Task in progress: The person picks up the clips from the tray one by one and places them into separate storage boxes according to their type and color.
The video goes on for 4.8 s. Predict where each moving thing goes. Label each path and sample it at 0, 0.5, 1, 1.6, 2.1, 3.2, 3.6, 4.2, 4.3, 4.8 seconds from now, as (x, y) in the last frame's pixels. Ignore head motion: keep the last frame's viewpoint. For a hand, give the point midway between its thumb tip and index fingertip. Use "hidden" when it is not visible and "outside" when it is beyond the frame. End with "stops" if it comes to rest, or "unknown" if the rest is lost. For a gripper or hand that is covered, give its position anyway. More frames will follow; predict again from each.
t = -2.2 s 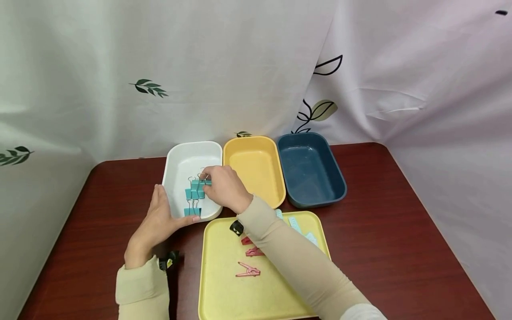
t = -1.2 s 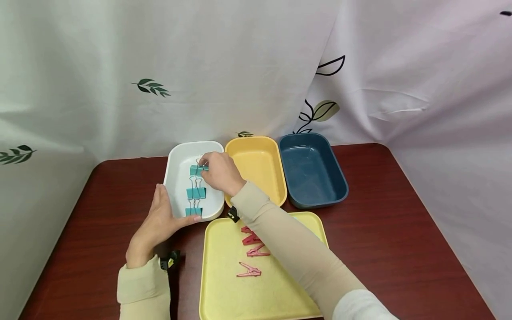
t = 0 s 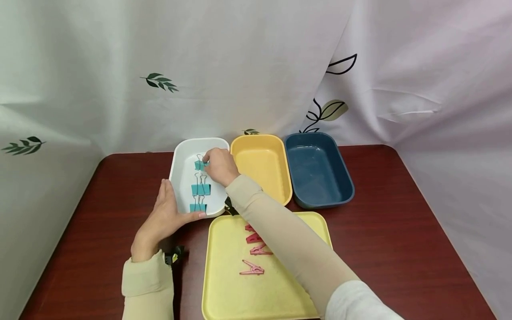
right hand: (199, 164) (199, 160) (195, 156) (198, 160) (199, 163) (200, 166) (202, 163) (206, 154) (206, 154) (208, 158)

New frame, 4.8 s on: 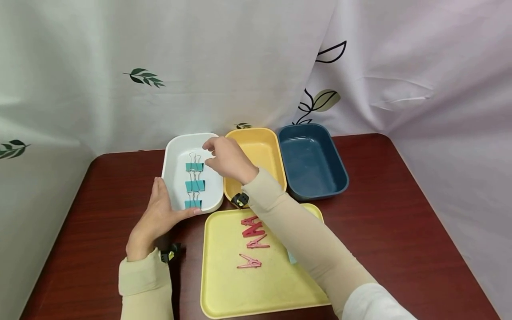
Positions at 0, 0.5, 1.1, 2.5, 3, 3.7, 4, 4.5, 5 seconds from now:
left hand: (172, 193) (172, 193) (167, 189) (226, 181) (229, 184) unknown
right hand: (198, 154) (211, 166) (230, 186) (248, 224) (249, 228) (250, 230) (249, 230) (248, 227) (248, 231)

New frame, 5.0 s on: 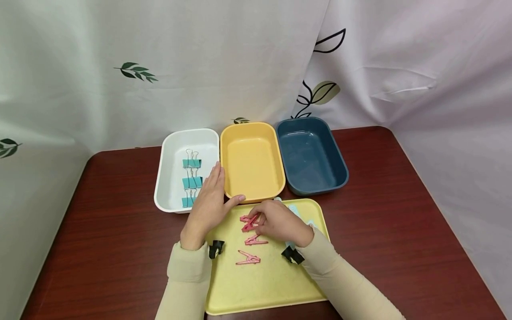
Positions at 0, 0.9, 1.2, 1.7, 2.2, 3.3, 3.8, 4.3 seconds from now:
pink clothespin: (251, 224) (252, 216) (256, 209) (256, 191) (251, 186) (249, 189) stops
right hand: (246, 228) (254, 218) (258, 209) (256, 193) (251, 186) (247, 191) stops

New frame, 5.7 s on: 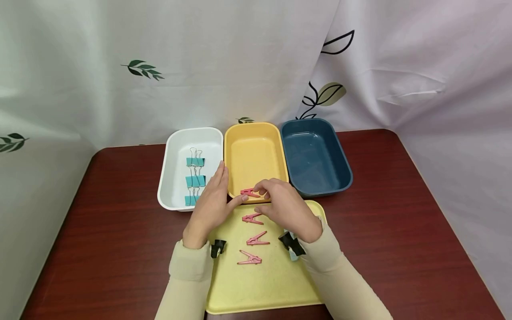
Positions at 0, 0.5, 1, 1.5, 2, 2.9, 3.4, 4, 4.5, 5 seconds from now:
pink clothespin: (253, 219) (253, 219) (253, 219) (253, 219) (250, 219) (250, 220) (251, 221) (256, 216) (258, 207) (256, 195)
right hand: (251, 202) (250, 213) (251, 221) (250, 223) (252, 220) (253, 222) (254, 223) (258, 216) (259, 210) (258, 198)

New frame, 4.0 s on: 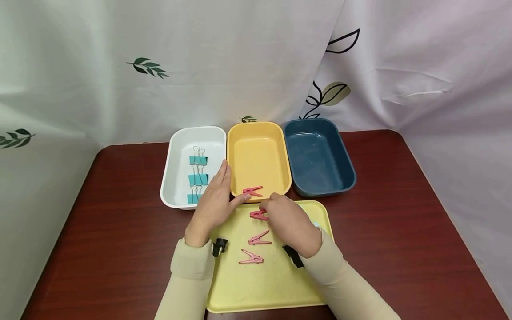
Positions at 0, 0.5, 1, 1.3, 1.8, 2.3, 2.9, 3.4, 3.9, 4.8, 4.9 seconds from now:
pink clothespin: (258, 215) (261, 206) (259, 194) (258, 188) (253, 181) (250, 178) (249, 180) stops
right hand: (261, 216) (262, 209) (261, 197) (258, 191) (254, 183) (251, 178) (250, 178) (249, 182) (248, 180) (255, 181) (256, 182)

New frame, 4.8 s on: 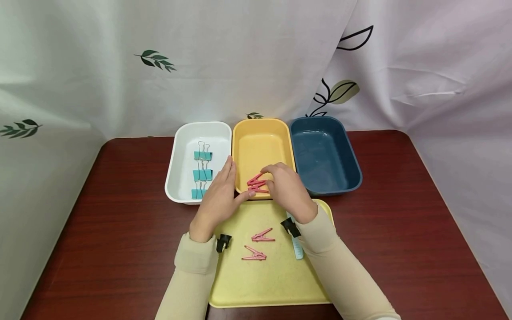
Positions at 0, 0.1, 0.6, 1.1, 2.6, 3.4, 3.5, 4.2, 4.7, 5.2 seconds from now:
pink clothespin: (262, 236) (262, 236) (262, 236) (262, 236) (259, 237) (258, 235) (258, 234) (256, 232) (256, 228) (258, 224)
right hand: (261, 178) (262, 180) (261, 188) (252, 206) (257, 237) (259, 234) (259, 234) (256, 235) (254, 233) (254, 229)

